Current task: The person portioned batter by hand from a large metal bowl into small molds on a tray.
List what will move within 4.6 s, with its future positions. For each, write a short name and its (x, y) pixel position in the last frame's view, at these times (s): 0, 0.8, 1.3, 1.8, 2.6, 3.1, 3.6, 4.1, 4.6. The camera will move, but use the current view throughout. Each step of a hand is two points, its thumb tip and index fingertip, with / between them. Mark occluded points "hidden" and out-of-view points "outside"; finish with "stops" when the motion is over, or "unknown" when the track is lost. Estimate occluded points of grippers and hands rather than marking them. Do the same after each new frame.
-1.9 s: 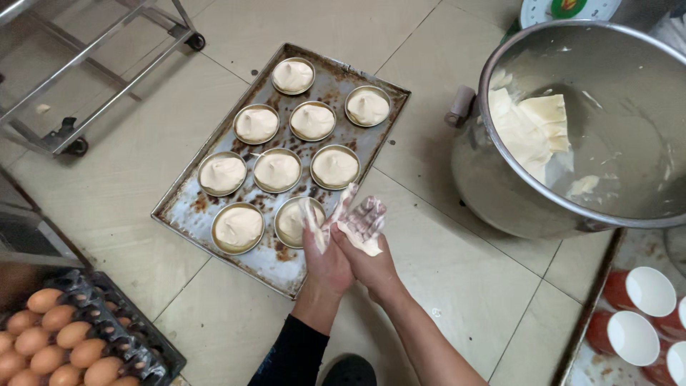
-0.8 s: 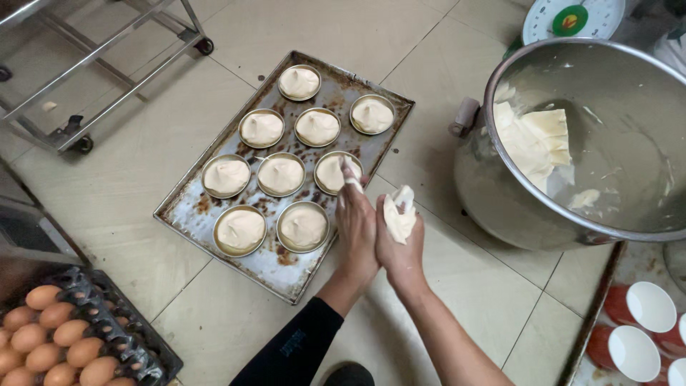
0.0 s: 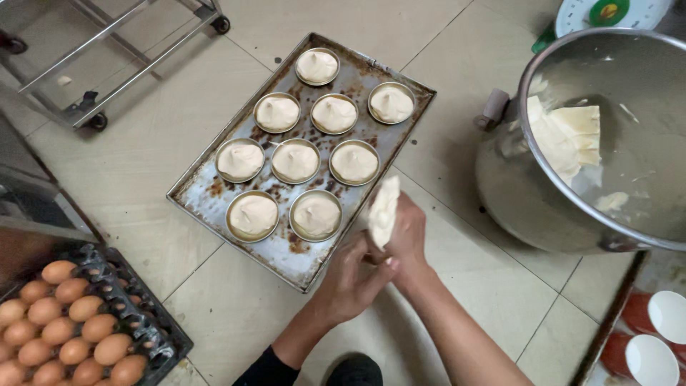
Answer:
small round metal mold: (295, 161) (295, 161) (295, 161) (295, 161) (295, 161) (295, 161) (282, 149) (296, 156) (295, 158)
left hand: (392, 261)/(392, 251) (308, 206)/(300, 218) (309, 231)/(297, 241) (355, 261)/(360, 228) (315, 231)/(320, 195) (283, 207)/(276, 199) (239, 142)/(231, 121) (265, 149)/(252, 118) (268, 140)/(249, 110)
right hand: (367, 214)/(373, 207) (324, 274)/(317, 238) (305, 263)/(314, 273) (349, 237)/(350, 254) (335, 207)/(371, 148) (352, 188)/(361, 169) (270, 179)/(293, 127) (288, 189)/(297, 138) (286, 189)/(300, 142)

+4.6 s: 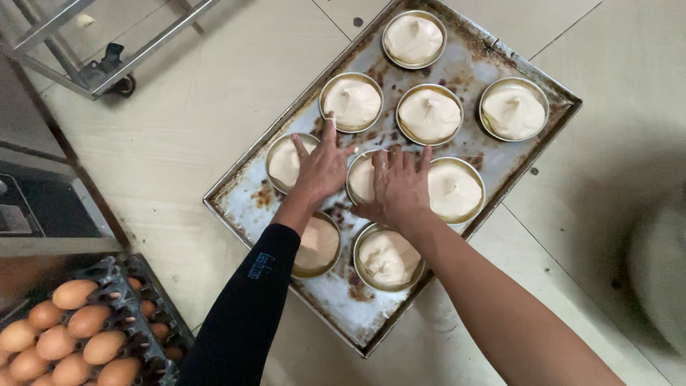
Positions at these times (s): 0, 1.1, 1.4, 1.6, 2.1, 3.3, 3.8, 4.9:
left hand: (341, 143)/(327, 108) (287, 155)/(330, 97) (385, 246)/(439, 209) (434, 278)/(482, 240) (525, 350)/(553, 255) (513, 384)/(558, 342) (491, 351)/(500, 277) (473, 371)/(473, 295)
right hand: (355, 213)/(381, 152) (362, 254)/(335, 210) (429, 260)/(419, 251) (504, 278)/(488, 289) outside/(622, 321) (565, 296)/(527, 319) (527, 358)/(513, 272) (570, 299)/(574, 250)

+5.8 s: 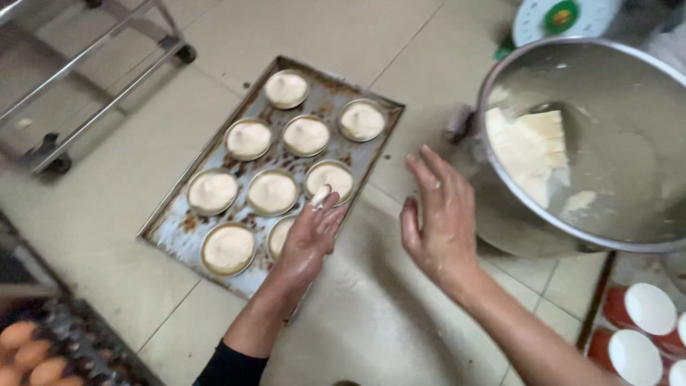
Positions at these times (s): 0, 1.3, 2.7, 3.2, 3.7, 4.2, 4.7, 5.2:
large metal mixing bowl: (584, 148) (613, 174) (528, 188) (509, 188) (488, 183) (544, 145) (553, 136) (553, 136)
left hand: (329, 238)/(328, 192) (446, 210)/(435, 222) (405, 214)/(407, 212) (419, 225)/(419, 224) (470, 258)/(464, 269) (584, 129)/(585, 144) (373, 78)/(383, 88) (336, 95)/(342, 84)
right hand: (415, 206)/(415, 163) (597, 135)/(605, 133) (523, 132)/(541, 138) (517, 133)/(533, 136) (534, 138)/(540, 128) (623, 169)/(632, 166) (671, 101)/outside (381, 142)/(381, 147)

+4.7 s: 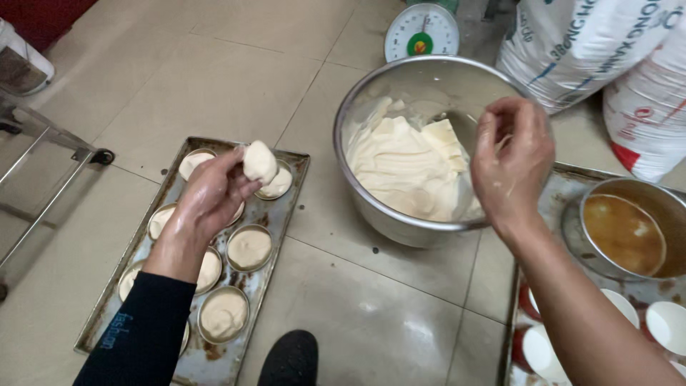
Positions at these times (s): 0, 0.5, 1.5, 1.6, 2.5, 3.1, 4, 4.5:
large metal mixing bowl: (431, 150) (431, 150) (431, 150) (431, 150) (431, 150) (398, 162) (369, 167) (426, 139)
left hand: (237, 150)/(254, 153) (234, 158)/(238, 146) (255, 186)/(264, 179) (248, 179)/(255, 172) (379, 101)/(401, 102) (388, 189)/(395, 189) (389, 246)/(385, 245) (410, 123)/(429, 131)
right hand: (481, 119)/(491, 111) (287, 192)/(290, 196) (286, 184)/(287, 188) (279, 174)/(279, 178) (525, 154)/(588, 161) (485, 138)/(501, 154) (434, 137)/(453, 144) (515, 171)/(527, 157)

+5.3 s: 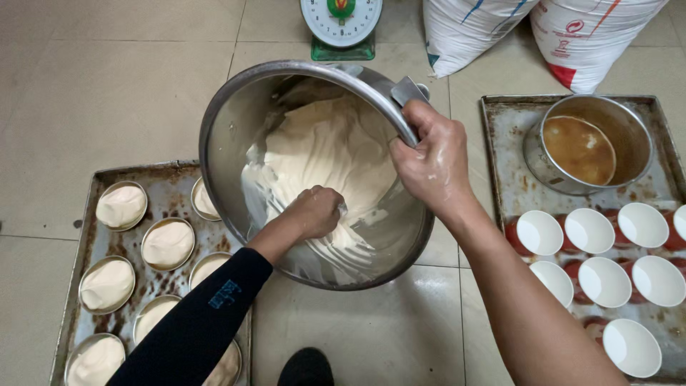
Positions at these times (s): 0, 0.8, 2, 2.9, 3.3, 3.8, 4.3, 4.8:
large metal mixing bowl: (318, 175) (361, 112) (393, 117) stops
left hand: (333, 213)/(337, 211) (361, 176)/(377, 188) (203, 182)/(214, 174) (204, 223)/(216, 193) (214, 216)/(224, 196) (202, 218)/(207, 193) (203, 206)/(208, 181) (206, 191)/(208, 160)
right hand: (402, 139)/(409, 135) (462, 109)/(467, 101) (252, 202)/(252, 192) (267, 198)/(267, 196) stops

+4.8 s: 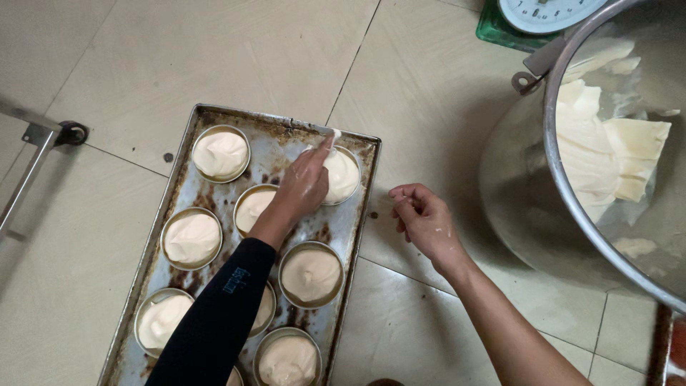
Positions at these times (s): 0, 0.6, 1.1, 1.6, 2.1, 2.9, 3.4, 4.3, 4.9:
large metal mixing bowl: (603, 152) (603, 152) (603, 152) (636, 139) (599, 182) (588, 210) (581, 210) (632, 153) (601, 158)
left hand: (319, 168)/(329, 132) (323, 225)/(341, 186) (329, 114)/(349, 95) outside (535, 178)/(534, 164) (505, 235)/(506, 231) (510, 237)/(509, 228) outside/(678, 277) (332, 156)/(364, 155)
right hand: (398, 200)/(391, 198) (393, 195)/(386, 192) (585, 164)/(569, 151) outside outside outside outside outside outside

